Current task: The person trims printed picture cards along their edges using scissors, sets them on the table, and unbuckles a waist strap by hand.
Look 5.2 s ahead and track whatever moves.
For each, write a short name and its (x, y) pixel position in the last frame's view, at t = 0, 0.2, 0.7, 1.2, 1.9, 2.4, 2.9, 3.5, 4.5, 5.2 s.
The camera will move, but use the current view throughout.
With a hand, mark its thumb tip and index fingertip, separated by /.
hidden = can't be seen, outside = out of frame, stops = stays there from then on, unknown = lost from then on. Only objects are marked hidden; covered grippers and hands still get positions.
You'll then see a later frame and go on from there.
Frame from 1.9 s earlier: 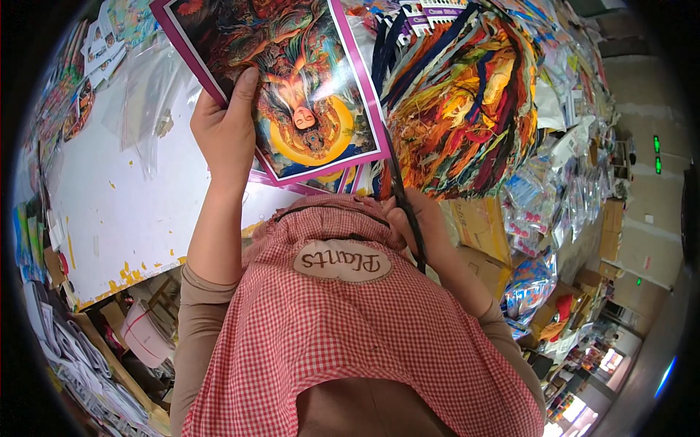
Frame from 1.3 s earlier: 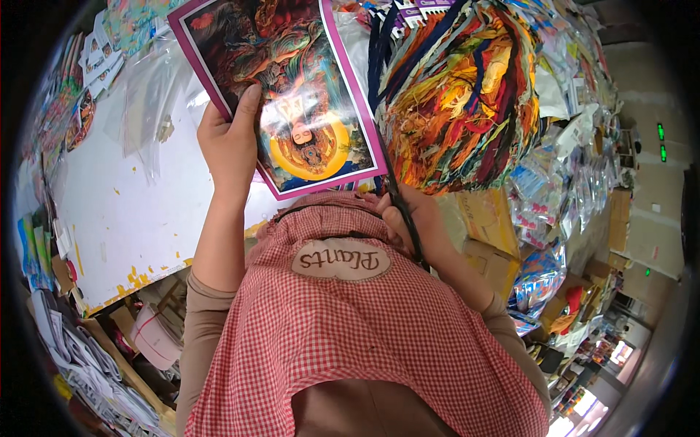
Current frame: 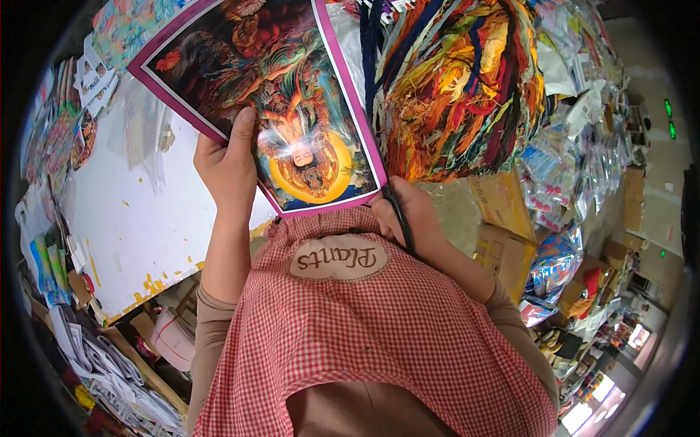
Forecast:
black-handled scissors: (388, 190) (388, 187) (386, 178) (384, 173) (382, 158) (389, 110) (345, 36) (307, 154) (302, 166) (309, 159)
purple-bordered picture card: (276, 101) (281, 104) (286, 107) (290, 112) (305, 113) (303, 133) (188, 109) (168, 165) (180, 155) (198, 146)
left hand: (246, 110)/(242, 105) (250, 112)/(246, 109) (260, 115)/(257, 113) (265, 119)/(263, 118) (280, 127)/(276, 123) (281, 137)/(278, 131) (218, 157)/(238, 136) (226, 140)/(241, 143) (237, 136)/(254, 136) (257, 138)/(278, 141)
right hand: (368, 206)/(376, 205) (367, 204)/(375, 204) (369, 188)/(373, 195) (367, 183)/(369, 185) (365, 171)/(366, 166) (371, 124)/(366, 127) (293, 66)/(308, 53) (297, 169)/(303, 170) (290, 187)/(305, 191) (297, 179)/(307, 184)

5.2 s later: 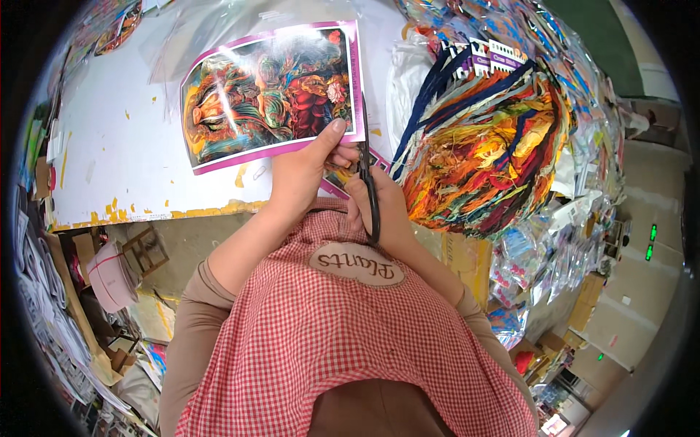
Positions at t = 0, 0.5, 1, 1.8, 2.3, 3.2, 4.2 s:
black-handled scissors: (366, 166) (373, 162) (382, 165) (393, 160) (398, 158) (440, 164) (448, 177)
purple-bordered picture card: (271, 96) (290, 101) (302, 109) (315, 119) (325, 122) (371, 120) (413, 145)
purple-bordered picture card: (341, 175) (341, 175) (341, 175) (341, 175) (341, 175) (341, 175) (334, 148)
left hand: (338, 123)/(347, 136) (348, 138)/(353, 148) (357, 152)/(359, 163) (366, 165)/(365, 185) (371, 171)/(368, 191) (364, 184)/(360, 188) (291, 149)/(286, 143)
right hand: (350, 179)/(350, 186) (358, 169)/(349, 165) (367, 163)/(356, 176) (381, 158)/(366, 177) (388, 154)/(372, 176) (422, 152)/(421, 149) (432, 171)/(438, 177)

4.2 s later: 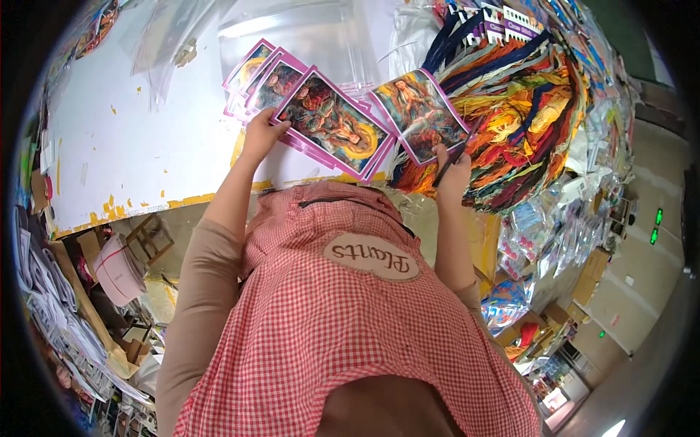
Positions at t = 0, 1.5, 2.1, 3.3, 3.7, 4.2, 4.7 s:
black-handled scissors: (458, 151) (445, 164) (441, 168) (445, 171) (471, 161) (491, 138) (457, 194)
purple-bordered picture card: (420, 116) (448, 146) stops
purple-bordered picture card: (332, 121) (381, 158) (377, 156) (375, 161) (351, 146) (311, 74) (303, 102)
left hand: (286, 125)/(281, 119) (283, 93)/(284, 86) (281, 88)/(285, 79) (271, 89)/(273, 80) (256, 77)/(262, 62) outside outside
right hand: (441, 144)/(448, 150) (426, 184)/(423, 180) (416, 184)/(422, 182) (417, 193)/(424, 183) (449, 175)/(445, 158) (478, 163)/(469, 155) (459, 237)/(438, 217)

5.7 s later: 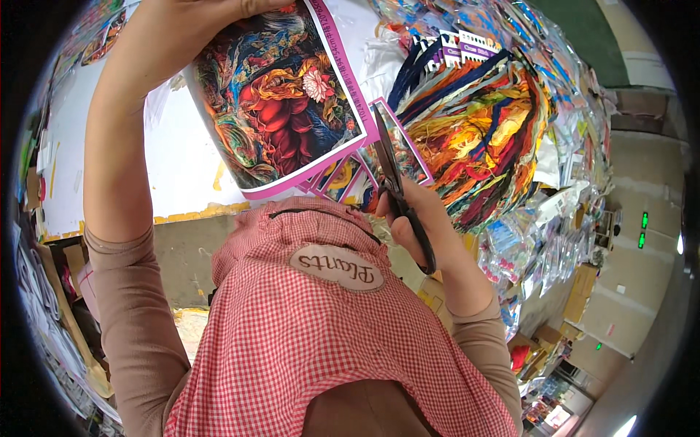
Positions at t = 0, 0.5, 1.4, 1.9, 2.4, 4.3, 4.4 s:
black-handled scissors: (396, 192) (392, 195) (429, 147) (430, 145) (401, 127) (338, 199) (340, 197)
purple-bordered picture card: (273, 105) (275, 107) (295, 139) (315, 124) (316, 95) (360, 129) (360, 129)
left hand: (300, 3)/outside (305, 4)/outside (283, 39)/(288, 38) (297, 39)/(300, 36) (258, 9)/(274, 13) (226, 137)/(225, 141) (225, 154)/(226, 157)
right hand: (390, 224)/(384, 208) (371, 225)/(386, 215) (382, 177)/(375, 178) (409, 157)/(380, 166) (356, 144)/(372, 127) (331, 209)/(342, 208) (331, 208)/(343, 207)

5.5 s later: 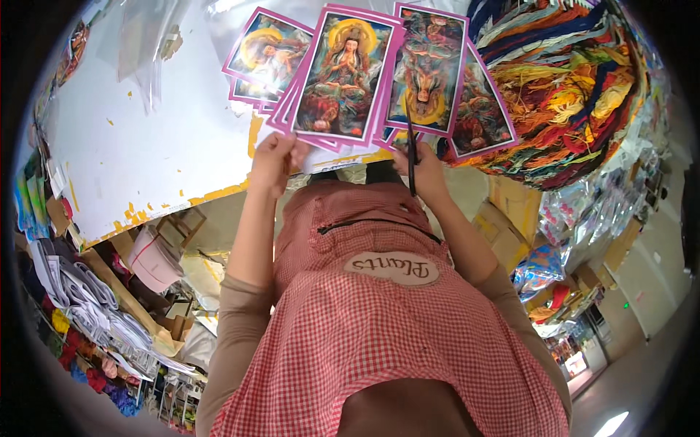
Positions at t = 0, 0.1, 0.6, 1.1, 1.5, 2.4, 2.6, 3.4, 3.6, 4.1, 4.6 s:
black-handled scissors: (411, 144) (415, 134) (428, 137) (434, 130) (418, 98) (437, 194) (440, 195) (443, 198) stops
purple-bordered picture card: (311, 90) (309, 101) (297, 112) (215, 84) (286, 124) (288, 64) (295, 66) (292, 69) (291, 68) (302, 73) (309, 82)
purple-bordered picture card: (343, 76) (348, 91) (387, 97) (376, 102) (440, 110) stops
purple-bordered picture card: (330, 83) (333, 96) (332, 96) (319, 102) (319, 102) hidden hidden hidden hidden hidden hidden
left hand: (292, 130)/(294, 136) (306, 153)/(306, 157) (284, 151)/(285, 153) (164, 134)/(163, 134) (189, 80)/(195, 73) (287, 91)/(282, 89) (298, 93)/(292, 90) (296, 96)/(290, 92) (296, 96)/(287, 92) (303, 102)/(294, 98) (309, 110)/(298, 101)
right hand: (396, 155)/(404, 155) (399, 141)/(400, 142) (412, 146)/(424, 142) (416, 142)/(430, 145) (392, 123)/(405, 102) (440, 214)/(424, 212) (439, 223)/(427, 217) (435, 222)/(431, 218) (431, 220)/(432, 220) (425, 219)/(430, 221) (425, 216)/(430, 216)

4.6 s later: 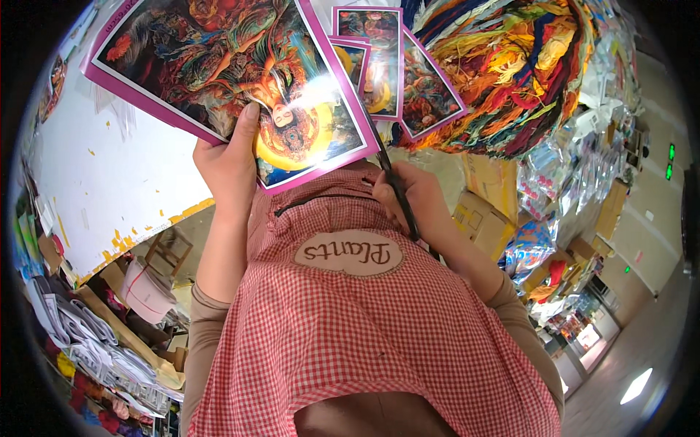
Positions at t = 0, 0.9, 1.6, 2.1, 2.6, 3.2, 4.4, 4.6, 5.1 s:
black-handled scissors: (389, 173) (399, 185) (394, 179) (402, 149) (504, 80) (398, 84) (394, 156) stops
purple-bordered picture card: (249, 83) (268, 99) (284, 94) (308, 97) (351, 72) (236, 90) (212, 94) (209, 93) (220, 95)
left hand: (251, 105)/(244, 102) (277, 128)/(268, 119) (286, 138)/(270, 127) (305, 149)/(301, 138) (232, 113)/(268, 88) (327, 112)/(331, 121) (321, 96)/(329, 96) (322, 95)/(327, 95) (331, 106)/(344, 112)
right hand: (374, 187)/(382, 189) (376, 188)/(377, 183) (368, 192)/(382, 183) (387, 174)/(384, 165) (453, 70)/(456, 54) (358, 102)/(371, 82) (387, 184)/(379, 180) (380, 182)/(380, 183) (381, 171)/(379, 177)

